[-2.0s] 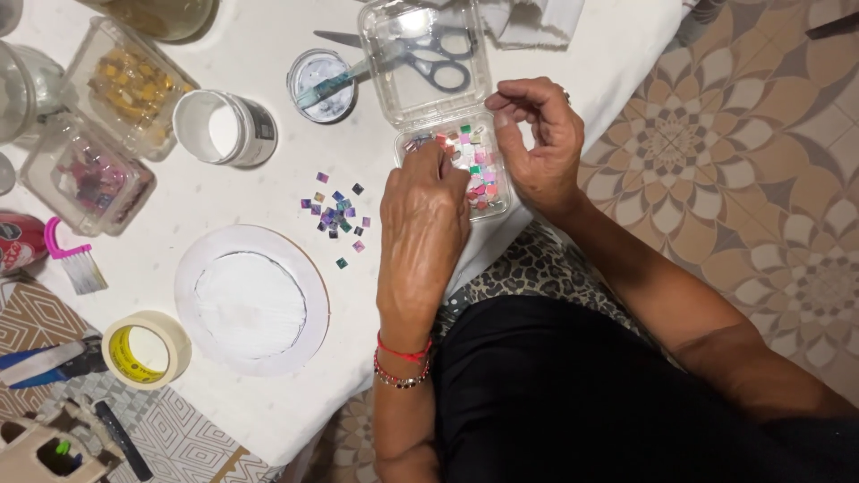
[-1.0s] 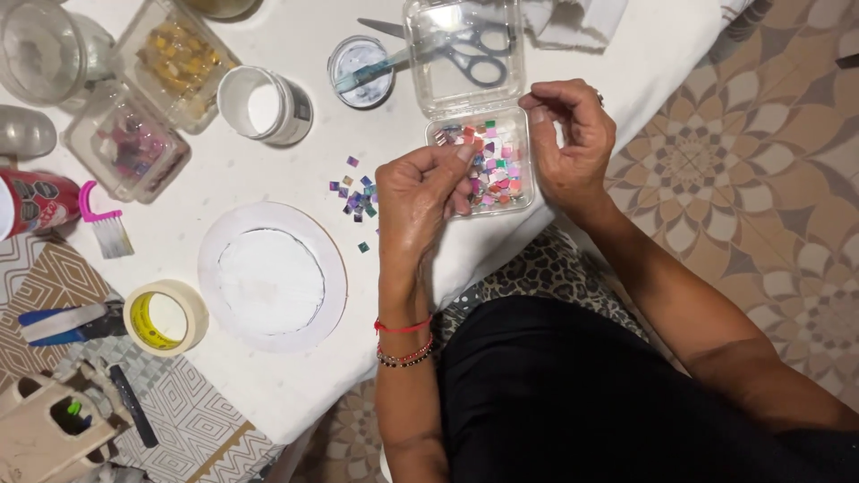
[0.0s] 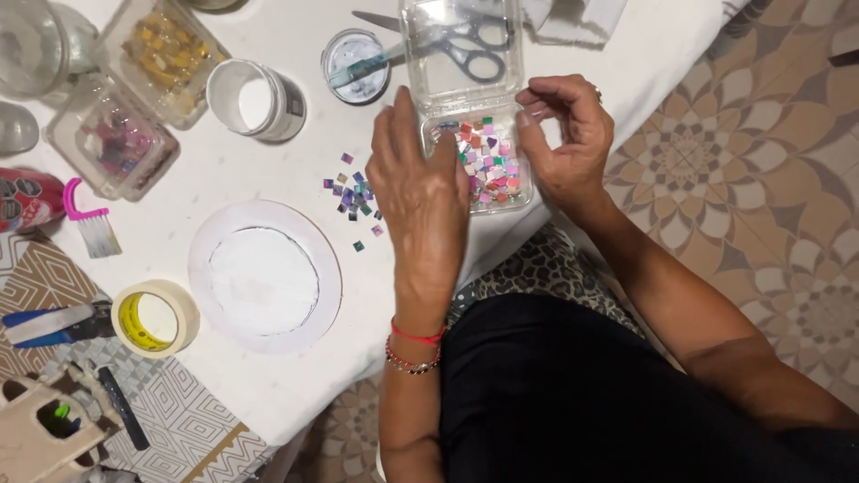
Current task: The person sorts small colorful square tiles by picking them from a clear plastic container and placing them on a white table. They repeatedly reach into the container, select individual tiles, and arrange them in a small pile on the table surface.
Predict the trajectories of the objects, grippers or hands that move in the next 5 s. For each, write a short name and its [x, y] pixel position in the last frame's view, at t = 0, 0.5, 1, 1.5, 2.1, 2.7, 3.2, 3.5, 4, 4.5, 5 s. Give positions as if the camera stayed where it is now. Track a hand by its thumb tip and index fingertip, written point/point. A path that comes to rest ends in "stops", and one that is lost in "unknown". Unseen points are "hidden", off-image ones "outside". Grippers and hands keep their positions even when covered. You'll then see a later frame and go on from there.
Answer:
left hand: [455, 168]/[451, 138] [478, 195]/[473, 189] [468, 161]/[478, 173] [481, 149]/[477, 167] [465, 140]/[470, 161] [432, 155]/[447, 153] [477, 155]/[478, 170] [474, 168]/[469, 160] [305, 235]/[287, 197] [556, 212]/[469, 173] [448, 204]/[456, 177]

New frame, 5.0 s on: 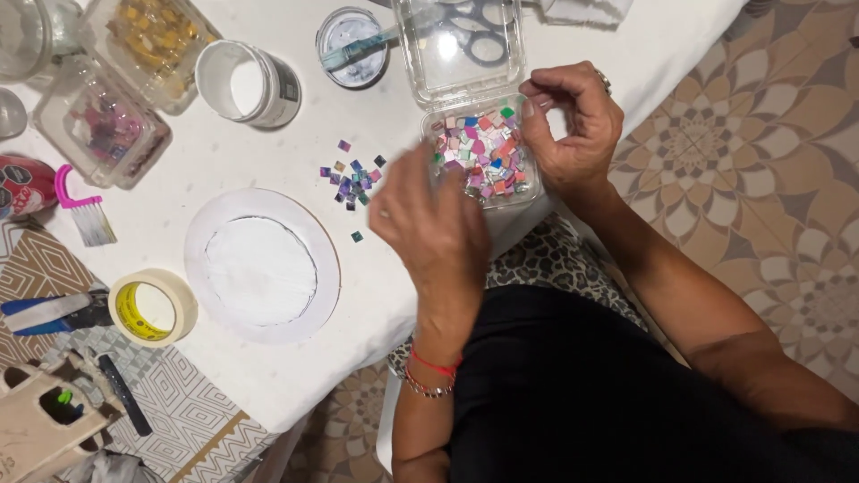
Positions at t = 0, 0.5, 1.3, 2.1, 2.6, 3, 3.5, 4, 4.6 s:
left hand: [446, 195]/[454, 168] [430, 169]/[445, 141] [425, 185]/[444, 148] [447, 171]/[469, 119] [472, 169]/[488, 150] [444, 163]/[470, 106] [552, 201]/[505, 140] [463, 200]/[472, 156] [488, 181]/[476, 180]

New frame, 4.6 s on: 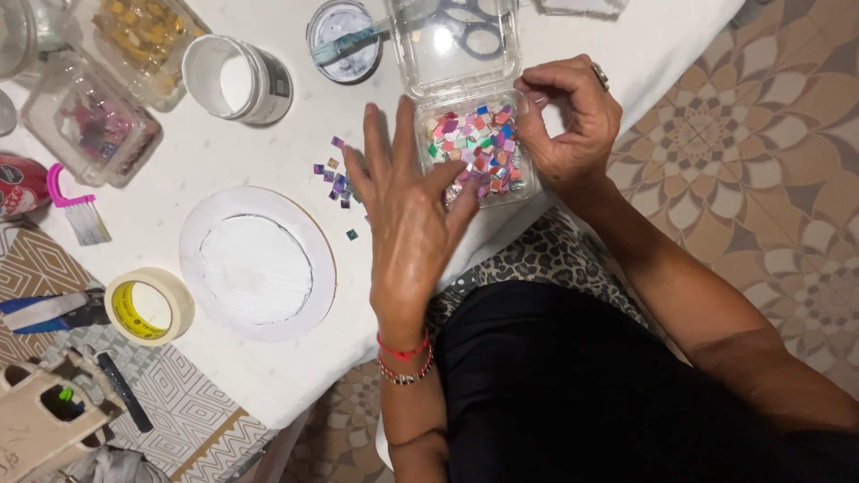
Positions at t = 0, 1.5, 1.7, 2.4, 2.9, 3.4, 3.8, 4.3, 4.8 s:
small pink square tile: hidden [451, 125] [436, 146] [368, 173] stops
left hand: [483, 178]/[471, 176] [450, 119]/[446, 135] [432, 152]/[439, 173] [502, 168]/[482, 197] [520, 187]/[510, 190] [469, 167]/[468, 165] [435, 142]/[425, 134] [453, 154]/[452, 140] [456, 149]/[464, 149]
right hand: [523, 93]/[527, 77] [524, 93]/[527, 76] [521, 91]/[525, 76] [520, 96]/[520, 84] [525, 99]/[559, 83] [517, 96]/[526, 91] [525, 101]/[518, 97] [530, 84]/[528, 78] [530, 84]/[526, 78]

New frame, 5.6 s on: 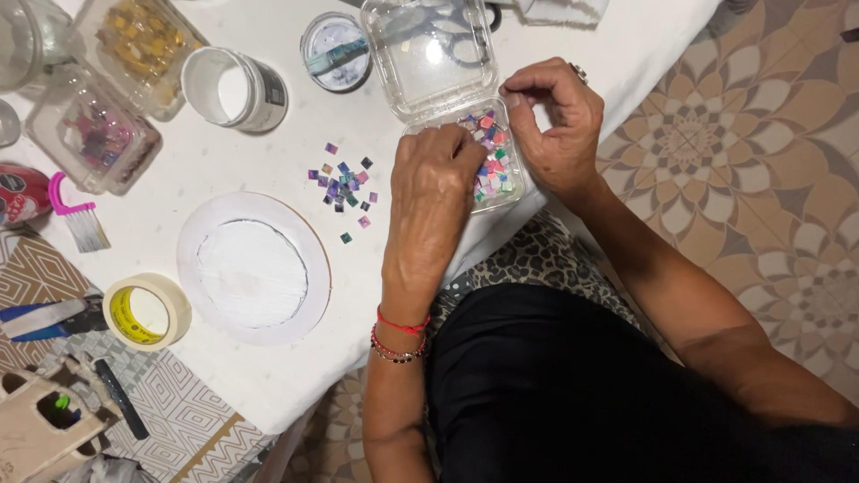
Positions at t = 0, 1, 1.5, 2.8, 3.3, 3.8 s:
left hand: [456, 160]/[476, 154] [456, 159]/[459, 131] [467, 136]/[460, 143] [504, 181]/[486, 142] [480, 147]/[477, 164] [475, 162]/[482, 151]
right hand: [515, 92]/[511, 86] [514, 93]/[508, 89] [516, 96]/[508, 89] [494, 103]/[504, 93] stops

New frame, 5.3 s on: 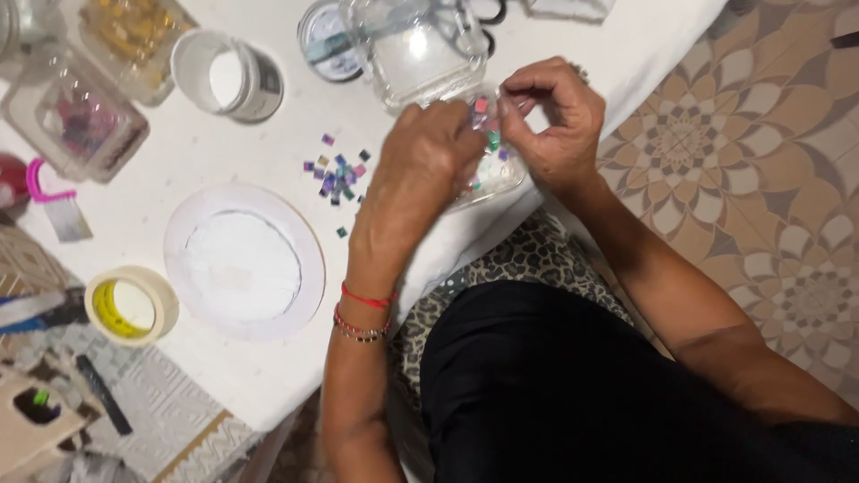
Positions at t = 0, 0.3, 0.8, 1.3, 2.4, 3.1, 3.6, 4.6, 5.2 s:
small blue square tile: hidden hidden hidden hidden [399, 133] [358, 160] [331, 178] stops
left hand: [472, 141]/[467, 158] [407, 135]/[417, 148] [440, 184]/[438, 173] [418, 166]/[423, 177] [385, 138]/[394, 131] [393, 174]/[369, 139] [443, 207]/[386, 133] [432, 206]/[381, 133] [434, 206]/[384, 136]
right hand: [508, 96]/[509, 89] [504, 97]/[507, 88] [503, 98]/[506, 88] [501, 98]/[506, 91] [503, 100]/[505, 93] [502, 99]/[503, 101] [462, 222]/[415, 184] [436, 190]/[419, 183] [438, 170]/[436, 150]

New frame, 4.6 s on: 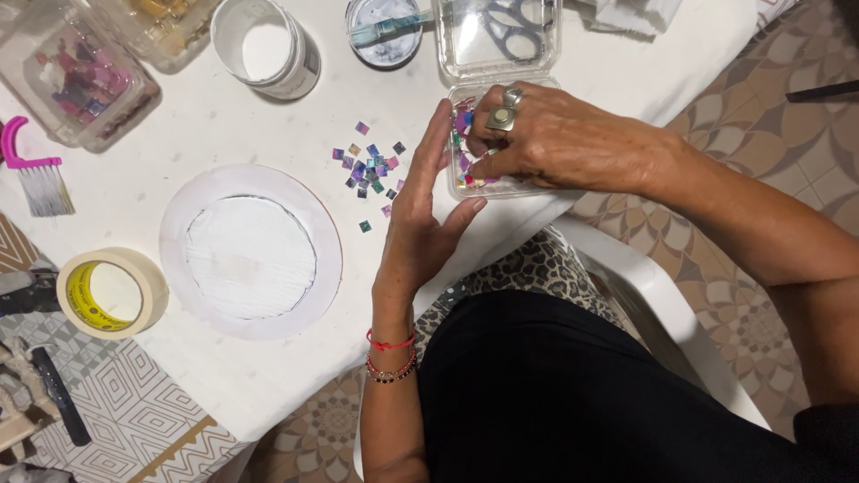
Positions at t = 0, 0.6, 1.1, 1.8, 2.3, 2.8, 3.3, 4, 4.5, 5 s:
left hand: [484, 196]/[445, 115] [485, 196]/[450, 117] [485, 196]/[456, 122] [487, 196]/[463, 124] stops
right hand: [487, 181]/[468, 173] [491, 160]/[491, 140] [488, 174]/[455, 130] [488, 209]/[499, 93] [505, 209]/[528, 134] [516, 173]/[511, 164] [497, 159]/[488, 150] [494, 148]/[503, 133] [480, 163]/[499, 158] [535, 167]/[549, 191]

